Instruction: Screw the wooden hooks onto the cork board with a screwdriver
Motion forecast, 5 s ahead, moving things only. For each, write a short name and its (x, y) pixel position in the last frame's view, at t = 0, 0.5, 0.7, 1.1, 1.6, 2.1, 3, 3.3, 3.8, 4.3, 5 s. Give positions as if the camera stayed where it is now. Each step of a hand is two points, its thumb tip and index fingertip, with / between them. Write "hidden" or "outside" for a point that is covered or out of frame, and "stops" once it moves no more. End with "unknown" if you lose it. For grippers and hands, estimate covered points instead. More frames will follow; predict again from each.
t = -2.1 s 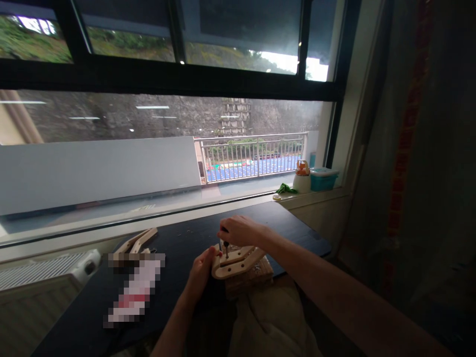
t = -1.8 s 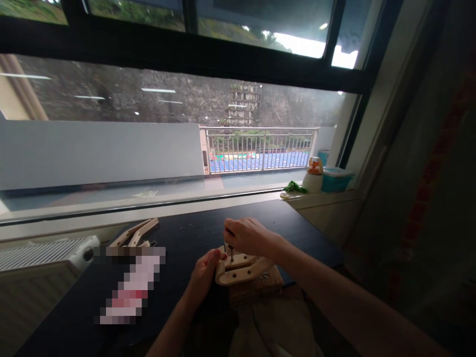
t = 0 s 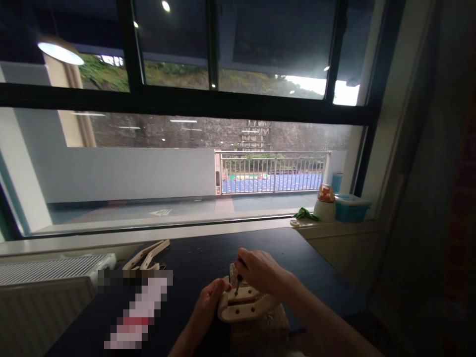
right hand: (238, 261)/(241, 264) (238, 265)/(241, 268) (243, 276)/(238, 278) (236, 274)/(238, 276) (238, 274)/(237, 274) (235, 276)/(236, 278) (237, 271)/(240, 276) stops

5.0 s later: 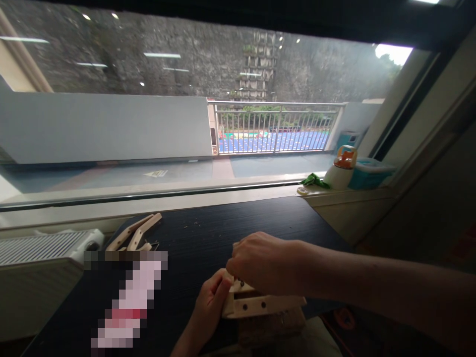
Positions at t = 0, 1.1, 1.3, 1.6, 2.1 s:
small black-handled screwdriver: (242, 282) (244, 279) (247, 268) (244, 279) (248, 258)
right hand: (247, 274)/(247, 279) (245, 271)/(250, 271) (243, 274)/(248, 269) (253, 274)/(251, 277) (239, 250)/(250, 254)

